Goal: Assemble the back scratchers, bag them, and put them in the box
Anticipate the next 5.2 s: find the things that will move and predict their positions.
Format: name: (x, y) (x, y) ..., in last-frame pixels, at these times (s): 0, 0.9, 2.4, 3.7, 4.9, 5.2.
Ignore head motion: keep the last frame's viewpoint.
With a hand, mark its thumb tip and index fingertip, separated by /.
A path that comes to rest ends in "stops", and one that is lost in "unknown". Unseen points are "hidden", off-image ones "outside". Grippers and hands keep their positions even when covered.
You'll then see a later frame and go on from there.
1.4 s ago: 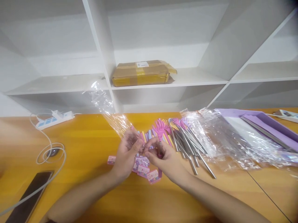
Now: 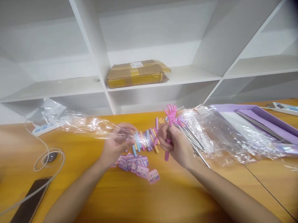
pink back scratcher: (169, 131) (158, 147) (139, 124) (127, 136) (124, 133) (126, 133)
clear plastic bag: (88, 124) (88, 137) (79, 122) (112, 132) (115, 130) (120, 130)
left hand: (135, 140)/(132, 130) (141, 157)/(137, 136) (118, 121)/(120, 120) (149, 146)/(145, 141) (153, 153)/(151, 149) (149, 152)/(153, 152)
right hand: (169, 127)/(165, 140) (158, 147)/(156, 158) (159, 129)/(158, 129) (147, 145)/(145, 143) (149, 149)/(143, 148) (145, 160)/(140, 140)

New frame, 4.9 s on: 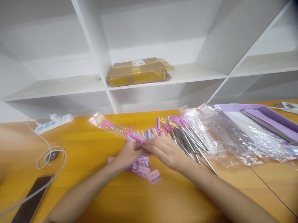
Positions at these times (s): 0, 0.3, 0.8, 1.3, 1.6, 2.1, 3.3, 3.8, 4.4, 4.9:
pink back scratcher: (125, 133) (127, 132) (128, 132) (136, 134) (137, 132) (136, 133) (131, 126) (142, 165) (144, 183) (151, 200)
clear plastic bag: (116, 129) (121, 129) (124, 129) (134, 128) (136, 127) (135, 128) (127, 121) (140, 160) (143, 178) (151, 194)
left hand: (155, 153)/(152, 149) (151, 152)/(154, 152) (138, 134)/(142, 136) (141, 135)/(146, 141) (142, 137)/(146, 143) (142, 137)/(146, 140) (149, 146)/(148, 144) (151, 196)/(151, 190) outside/(151, 219) (147, 186)/(148, 192)
right hand: (150, 149)/(144, 148) (147, 160)/(141, 140) (144, 157)/(140, 144) (145, 153)/(145, 148) (144, 155)/(145, 147) (145, 159)/(143, 156) (145, 143)/(151, 142) (152, 191)/(154, 201) (157, 211)/(157, 215) (149, 180)/(150, 184)

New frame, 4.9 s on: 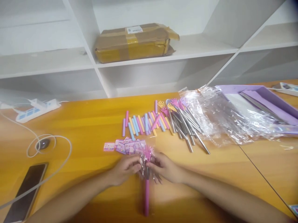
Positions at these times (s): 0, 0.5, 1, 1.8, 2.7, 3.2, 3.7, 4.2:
pink back scratcher: (147, 180) (147, 190) (144, 189) (144, 192) (148, 197) (149, 197) (152, 199) (152, 200)
clear plastic bag: (147, 175) (146, 184) (143, 183) (143, 185) (147, 190) (148, 190) (151, 192) (151, 193)
pink label card: (151, 159) (151, 159) (149, 158) (154, 156) (143, 168) (145, 166) (148, 164) (148, 163)
left hand: (143, 169)/(144, 173) (137, 153)/(139, 148) (135, 152)/(136, 146) (137, 150)/(135, 154) (140, 158)/(140, 145) (141, 161)/(141, 147) (145, 165)/(146, 151) (145, 165)/(145, 150)
right hand: (146, 162)/(146, 165) (146, 176)/(150, 176) (153, 164)/(148, 150) (154, 160)/(153, 160) (154, 166)/(142, 161) (149, 164)/(142, 161) (144, 166)/(151, 161) (145, 165)/(152, 162)

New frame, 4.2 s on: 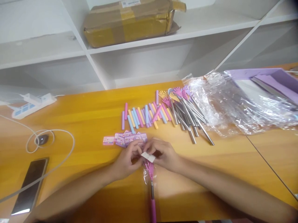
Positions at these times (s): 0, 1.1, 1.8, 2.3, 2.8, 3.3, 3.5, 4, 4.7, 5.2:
pink label card: (148, 157) (149, 147) (151, 141) (149, 141) (146, 144) (145, 147) stops
left hand: (145, 159)/(144, 143) (140, 160)/(153, 150) (138, 159)/(145, 141) (134, 158)/(143, 139) (133, 156)/(144, 138) stops
right hand: (145, 158)/(152, 156) (150, 146)/(157, 147) (154, 142)/(152, 140) (156, 143)/(150, 133) (153, 145)/(146, 137) (152, 147)/(146, 141) (154, 148)/(145, 141) (154, 153)/(143, 143) (156, 151)/(144, 143) (153, 145)/(150, 138)

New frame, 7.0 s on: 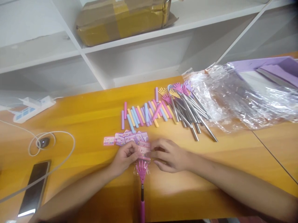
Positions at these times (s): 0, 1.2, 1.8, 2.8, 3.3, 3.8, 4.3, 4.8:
pink back scratcher: (142, 193) (146, 184) (142, 182) hidden hidden hidden hidden hidden
clear plastic bag: (142, 186) (144, 178) (140, 176) hidden hidden hidden hidden hidden
pink label card: (143, 151) (138, 146) (132, 148) hidden hidden hidden hidden hidden
metal scratcher rod with blue claw: (171, 88) (171, 88) hidden hidden hidden hidden hidden (179, 110)
left hand: (140, 153)/(135, 155) (131, 147)/(126, 153) (137, 148)/(132, 144) (140, 159)/(148, 151) (136, 163)/(149, 160) (135, 166)/(147, 168) (137, 166)/(145, 170) (137, 167)/(145, 171)
right hand: (156, 160)/(148, 155) (152, 159)/(153, 158) (145, 194)/(148, 186) unknown

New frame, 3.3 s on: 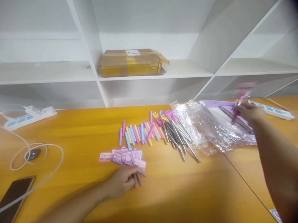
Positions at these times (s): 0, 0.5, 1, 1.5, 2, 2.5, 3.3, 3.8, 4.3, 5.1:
metal scratcher rod with blue claw: hidden hidden hidden (171, 132) (164, 129) (146, 133) (143, 159) (151, 156) (163, 143) (167, 141)
blue handle grip: (142, 132) (142, 132) (142, 132) (142, 132) (142, 132) (142, 133) (135, 166) (137, 162) (140, 167) (136, 159)
left hand: (131, 183)/(145, 179) (131, 185)/(142, 188) (132, 186)/(140, 189) (132, 187)/(140, 191) (132, 187)/(140, 191) (133, 187)/(141, 191) (138, 177)/(138, 173) (137, 169)/(137, 179) (135, 171)/(132, 186) (134, 165)/(133, 173)

